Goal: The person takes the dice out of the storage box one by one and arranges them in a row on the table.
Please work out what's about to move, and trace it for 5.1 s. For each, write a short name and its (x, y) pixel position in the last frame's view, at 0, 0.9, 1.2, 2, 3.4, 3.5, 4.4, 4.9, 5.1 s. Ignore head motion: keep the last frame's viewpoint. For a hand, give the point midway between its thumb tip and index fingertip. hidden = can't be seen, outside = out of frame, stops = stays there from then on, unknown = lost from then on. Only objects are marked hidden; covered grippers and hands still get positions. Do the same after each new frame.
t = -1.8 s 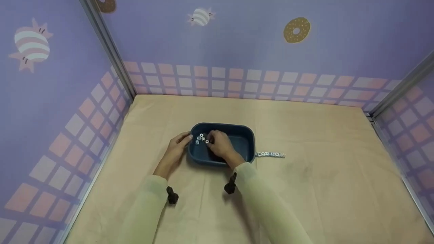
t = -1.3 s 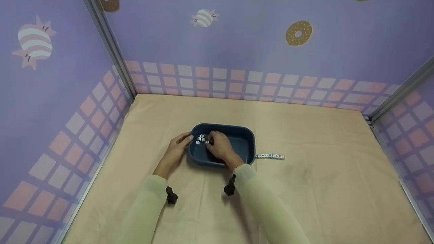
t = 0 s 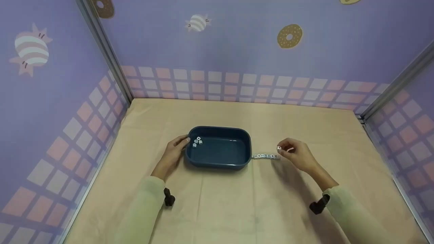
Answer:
small white die: (279, 148) (283, 159) stops
right hand: (275, 147) (280, 157) (279, 156) (278, 155) (220, 135) (219, 135) (214, 140) (211, 141) (208, 139)

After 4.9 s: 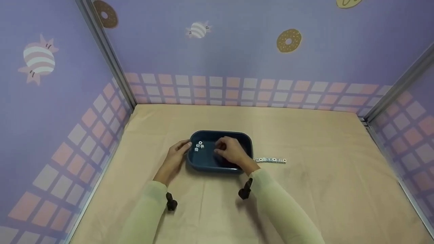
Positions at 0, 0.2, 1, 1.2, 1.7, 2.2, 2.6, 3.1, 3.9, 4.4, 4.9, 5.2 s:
small white die: (202, 146) (202, 146) (202, 146) (202, 146) (202, 148) (202, 149) (202, 149) (210, 151) (292, 160) (289, 161) stops
right hand: (213, 146) (209, 143) (202, 143) (201, 144) (200, 147) (199, 147) (200, 147) (209, 148) (288, 158) (285, 160) stops

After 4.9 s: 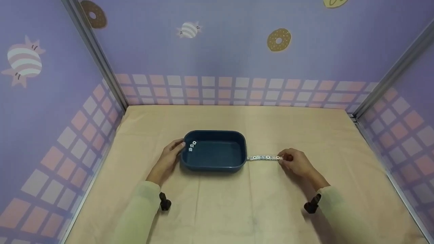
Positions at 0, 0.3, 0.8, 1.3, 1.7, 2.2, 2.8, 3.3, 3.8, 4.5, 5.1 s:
small white die: (191, 149) (191, 149) (191, 149) (191, 149) (191, 149) (191, 149) (191, 149) (190, 151) (194, 147) (267, 142) (289, 158)
right hand: (277, 157) (276, 156) (275, 156) (252, 145) (213, 142) (203, 140) (191, 145) (187, 150) (193, 145) (263, 141) (285, 156)

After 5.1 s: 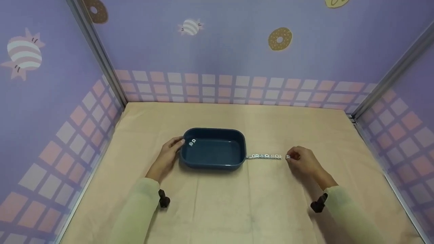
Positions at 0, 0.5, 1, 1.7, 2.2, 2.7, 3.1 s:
right hand: (284, 155) (281, 155) (279, 156) (277, 155) (247, 141) (201, 131) (188, 137)

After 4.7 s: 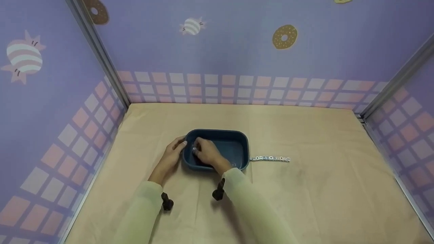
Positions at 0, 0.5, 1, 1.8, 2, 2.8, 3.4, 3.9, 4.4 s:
small white die: (195, 149) (193, 146) (245, 147) (296, 160) (294, 160) stops
right hand: (192, 145) (190, 143) (242, 146) (293, 158) (290, 159) (287, 158) (287, 157) (283, 150) (226, 138)

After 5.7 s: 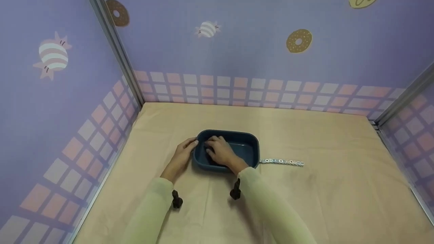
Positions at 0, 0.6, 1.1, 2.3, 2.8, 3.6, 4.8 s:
small white die: hidden (214, 149) (261, 149) (301, 161) (306, 161) stops
right hand: (203, 144) (211, 146) (258, 146) (298, 157) (303, 159) (304, 161) (302, 162)

